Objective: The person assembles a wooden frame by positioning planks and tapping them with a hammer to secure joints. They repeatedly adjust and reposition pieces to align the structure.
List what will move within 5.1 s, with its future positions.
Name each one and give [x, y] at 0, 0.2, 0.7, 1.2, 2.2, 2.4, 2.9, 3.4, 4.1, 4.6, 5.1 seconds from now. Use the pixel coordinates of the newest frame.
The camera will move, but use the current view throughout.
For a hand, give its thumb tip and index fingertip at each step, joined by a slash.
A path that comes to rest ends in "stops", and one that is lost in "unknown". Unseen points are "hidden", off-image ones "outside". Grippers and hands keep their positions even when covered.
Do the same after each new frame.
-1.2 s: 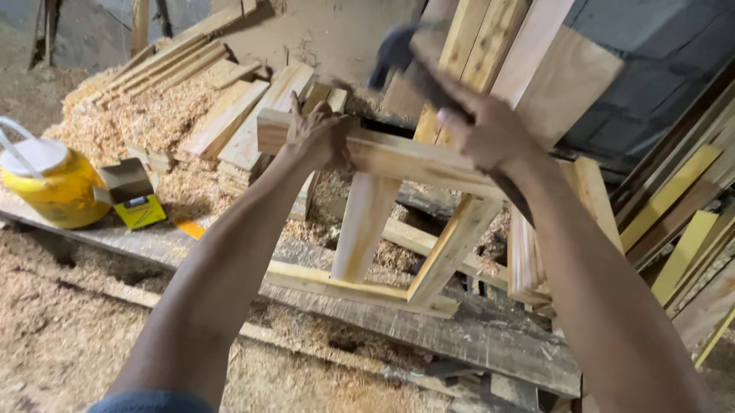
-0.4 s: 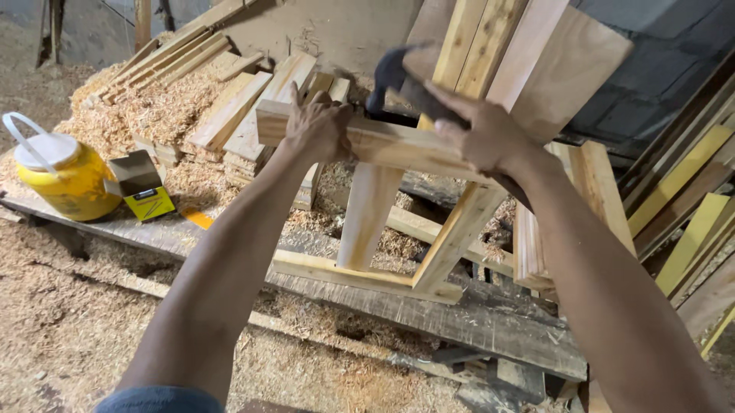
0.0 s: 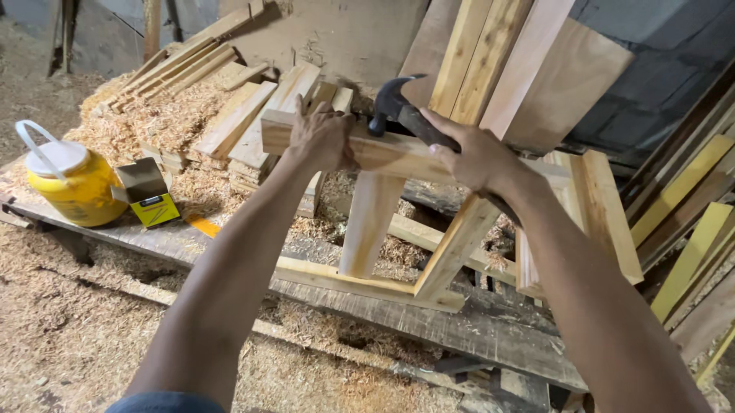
claw hammer: [439, 138] [452, 185] [425, 280] [396, 327] [416, 277] [423, 254] [433, 249] [437, 247] [509, 236] [606, 146] [569, 164]
wooden plank frame: [390, 212] [390, 209] [393, 207] [390, 212] [389, 209] [391, 207] [390, 205] [391, 206] [398, 208] [411, 211] [417, 213]
left hand: [359, 171]/[354, 130] [353, 163]/[348, 130] [364, 167]/[365, 106] [372, 170]/[368, 111] [372, 168]/[372, 112] [360, 148]/[366, 116] [357, 147]/[368, 119] [361, 153]/[370, 110] [398, 157]/[388, 117] [434, 158]/[450, 120] [450, 170]/[451, 121]
right hand: [438, 158]/[426, 110] [434, 183]/[443, 140] [421, 269]/[422, 250] [396, 301]/[389, 311] [424, 257]/[416, 254] [437, 229]/[428, 227] [434, 221]/[429, 211] [438, 217]/[433, 213] [496, 224]/[517, 186] [585, 145]/[609, 102] [571, 161]/[572, 118]

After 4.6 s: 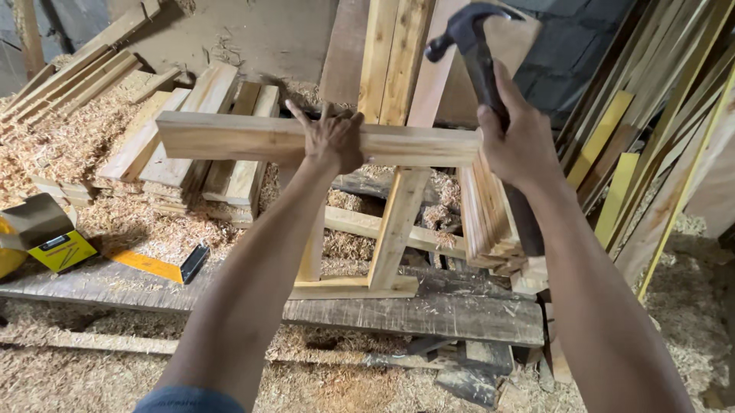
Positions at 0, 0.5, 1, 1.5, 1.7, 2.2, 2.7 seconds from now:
claw hammer: [500, 120] [473, 141] [466, 140] [460, 140] [445, 123] [380, 117] [381, 118]
left hand: [355, 150]/[364, 110] [372, 161]/[364, 112] [368, 166]/[358, 117] [303, 170]/[286, 123] [298, 161]/[287, 108] [300, 154]/[288, 110] [296, 160]/[280, 116]
right hand: [480, 122]/[496, 77] [473, 138]/[469, 96] [456, 150]/[447, 108] [459, 151]/[450, 110] [438, 124]/[432, 83] [378, 129]/[366, 90] [375, 134]/[366, 92]

